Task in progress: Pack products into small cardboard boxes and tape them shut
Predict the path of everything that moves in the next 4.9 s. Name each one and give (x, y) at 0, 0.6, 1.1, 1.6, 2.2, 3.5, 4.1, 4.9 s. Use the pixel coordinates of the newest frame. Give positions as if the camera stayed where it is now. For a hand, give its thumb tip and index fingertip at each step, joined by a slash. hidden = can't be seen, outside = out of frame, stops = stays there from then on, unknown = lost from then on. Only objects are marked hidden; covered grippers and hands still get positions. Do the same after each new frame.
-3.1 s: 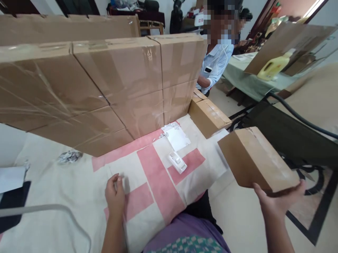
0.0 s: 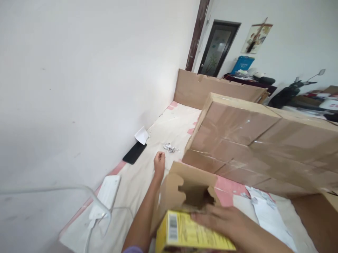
small brown cardboard box: (187, 197) (224, 218) (222, 213) (226, 223) (230, 236) (218, 230) (217, 226) (218, 223)
yellow snack box: (194, 233) (215, 248) outside (287, 248) (235, 236) (225, 224) stops
white paper sheet: (269, 214) (269, 214) (269, 214) (269, 214) (269, 214) (268, 218) (254, 213) (256, 209)
left hand: (166, 152)/(165, 151) (201, 227)/(196, 199) (198, 219)/(202, 204) (197, 226)/(199, 204) (202, 232)/(198, 224) (197, 222)/(186, 213) (197, 219)/(187, 209) (197, 217)/(187, 206)
right hand: (209, 244)/(190, 213) outside outside outside/(284, 236) (253, 245)/(225, 212) (296, 228)/(281, 229) (248, 199)/(248, 190) (261, 199)/(255, 191)

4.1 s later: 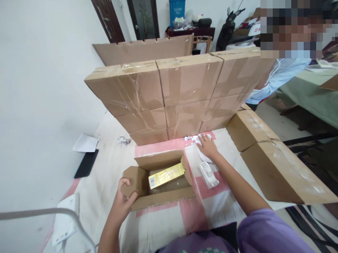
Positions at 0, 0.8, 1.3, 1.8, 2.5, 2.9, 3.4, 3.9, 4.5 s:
small brown cardboard box: (160, 181) (160, 178) (160, 178) (160, 177) (165, 181) (165, 178) (164, 176) (168, 177) (168, 178)
left hand: (137, 187)/(128, 185) (137, 186)/(129, 183) (138, 186)/(129, 184) (139, 188)/(129, 184) (136, 199)/(132, 172) (146, 226)/(114, 191) (149, 198)/(135, 179) (142, 188)/(141, 171) (159, 191)/(159, 178)
right hand: (197, 143)/(198, 136) (205, 138)/(202, 135) (210, 137)/(209, 134) (230, 137)/(232, 137) (204, 200)/(183, 182) (191, 179)/(188, 164) (185, 179)/(175, 173) (188, 187)/(190, 169) (187, 178)/(182, 174)

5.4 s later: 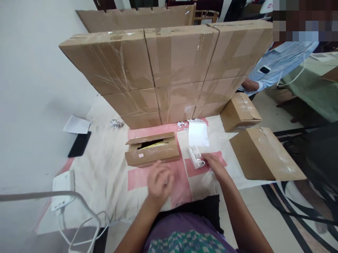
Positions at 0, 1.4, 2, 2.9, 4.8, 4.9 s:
left hand: (171, 173)/(175, 169) (202, 165)/(195, 147) (194, 192)/(195, 181) (140, 183)/(144, 184) unknown
right hand: (202, 156)/(200, 158) (199, 166)/(206, 175) (193, 187)/(199, 195) (167, 158)/(171, 140) (176, 123)/(178, 123) (176, 121)/(179, 124)

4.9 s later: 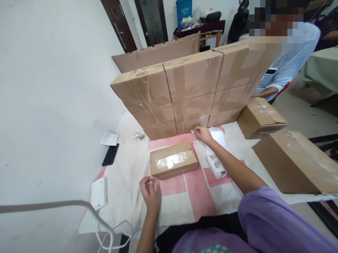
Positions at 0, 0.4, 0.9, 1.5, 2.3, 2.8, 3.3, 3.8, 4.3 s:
small brown cardboard box: (173, 160) (173, 160) (173, 160) (173, 160) (173, 160) (173, 160) (177, 167) stops
small white sticker: (193, 132) (204, 145) (218, 151) (221, 160) (230, 158) (227, 163) (201, 166) (192, 175) (192, 175)
left hand: (150, 184)/(149, 181) (190, 167)/(186, 160) (194, 144)/(197, 147) (200, 124)/(199, 120) (197, 140)/(200, 136) (211, 134)/(210, 135) (170, 159)/(168, 152) stops
right hand: (192, 131)/(194, 133) (202, 144)/(203, 149) (217, 148)/(217, 152) (223, 157)/(222, 161) (231, 155)/(230, 161) (236, 167)/(227, 169) (201, 166)/(201, 168) (192, 173)/(191, 164) (193, 173)/(192, 169)

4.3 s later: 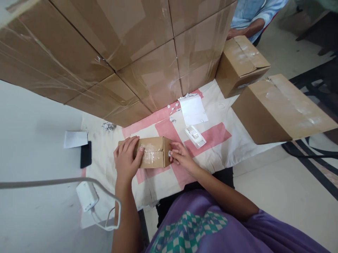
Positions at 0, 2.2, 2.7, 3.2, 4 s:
small brown cardboard box: (149, 153) outside (298, 145) (281, 124) hidden
right hand: (169, 152)/(171, 146) outside (287, 168)/outside (261, 161)/(270, 163) (97, 131)/(99, 127)

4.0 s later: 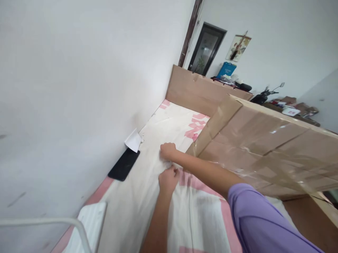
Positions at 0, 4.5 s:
right hand: (158, 153)/(161, 150) outside

